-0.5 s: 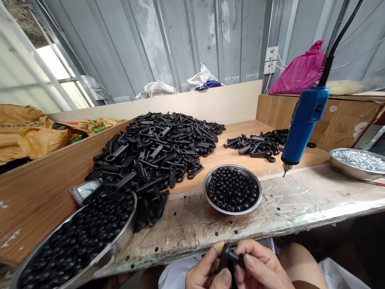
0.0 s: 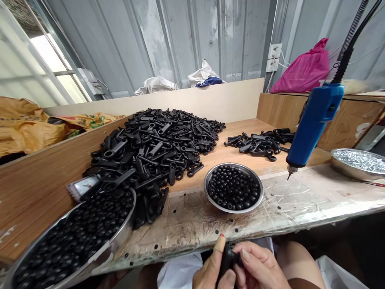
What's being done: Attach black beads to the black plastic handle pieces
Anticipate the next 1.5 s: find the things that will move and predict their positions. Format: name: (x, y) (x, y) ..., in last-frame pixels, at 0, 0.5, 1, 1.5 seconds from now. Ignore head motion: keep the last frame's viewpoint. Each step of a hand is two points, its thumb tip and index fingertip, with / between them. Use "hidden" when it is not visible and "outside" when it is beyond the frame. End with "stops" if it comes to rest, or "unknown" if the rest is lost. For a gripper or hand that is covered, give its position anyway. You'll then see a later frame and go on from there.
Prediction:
black plastic handle piece: hidden (228, 248) (219, 182) (253, 130)
black bead: hidden (233, 245) (230, 180) hidden

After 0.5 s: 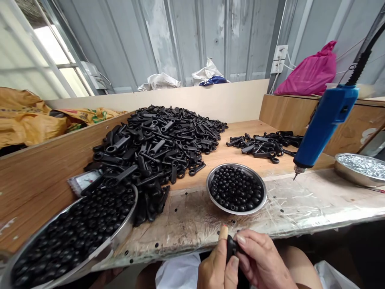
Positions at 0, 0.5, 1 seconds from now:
black plastic handle piece: (230, 249) (223, 182) (256, 131)
black bead: (236, 246) (234, 180) hidden
right hand: (235, 235)/(236, 256) (233, 176)/(233, 185) (254, 131)/(254, 132)

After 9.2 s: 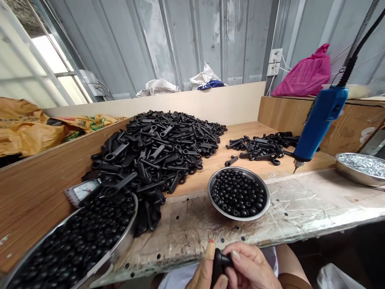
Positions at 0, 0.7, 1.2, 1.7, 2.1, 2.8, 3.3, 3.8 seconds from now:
black plastic handle piece: (217, 266) (219, 269) (215, 205) (246, 132) hidden hidden hidden hidden
black bead: (229, 259) (227, 262) (229, 204) hidden hidden hidden hidden hidden
black plastic handle piece: hidden hidden hidden hidden hidden (188, 207) (187, 200) (179, 220)
right hand: (232, 251)/(223, 258) (229, 250)/(229, 275) (232, 198)/(226, 205) (243, 128)/(243, 129) (231, 198)/(225, 194) (232, 189)/(232, 189) (236, 190)/(233, 192) (235, 188)/(237, 187)

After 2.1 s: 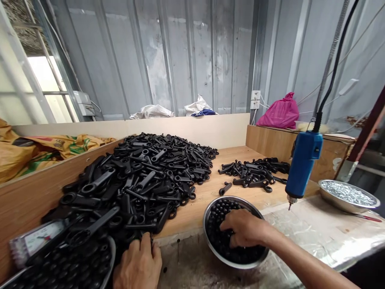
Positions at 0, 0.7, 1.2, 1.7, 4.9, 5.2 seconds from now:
black plastic handle piece: hidden (180, 254) (180, 243) (168, 275) (232, 282) (241, 183)
left hand: (149, 243)/(147, 237) (170, 268)/(179, 251) (179, 250)/(182, 231) (157, 282)/(170, 252) unknown
right hand: (230, 236)/(223, 232) (230, 224)/(230, 224) (234, 225)/(232, 228) (233, 223)/(234, 220) (253, 277)/outside (248, 178)/(246, 182)

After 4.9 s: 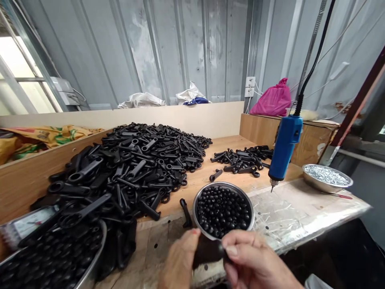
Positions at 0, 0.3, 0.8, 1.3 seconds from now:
black plastic handle piece: (208, 250) (227, 169) hidden hidden
black plastic handle piece: (186, 213) (186, 213) (186, 213) (163, 222)
right hand: (226, 246)/(222, 258) (234, 164)/(232, 168) (232, 221)/(223, 225) (238, 226)/(230, 234)

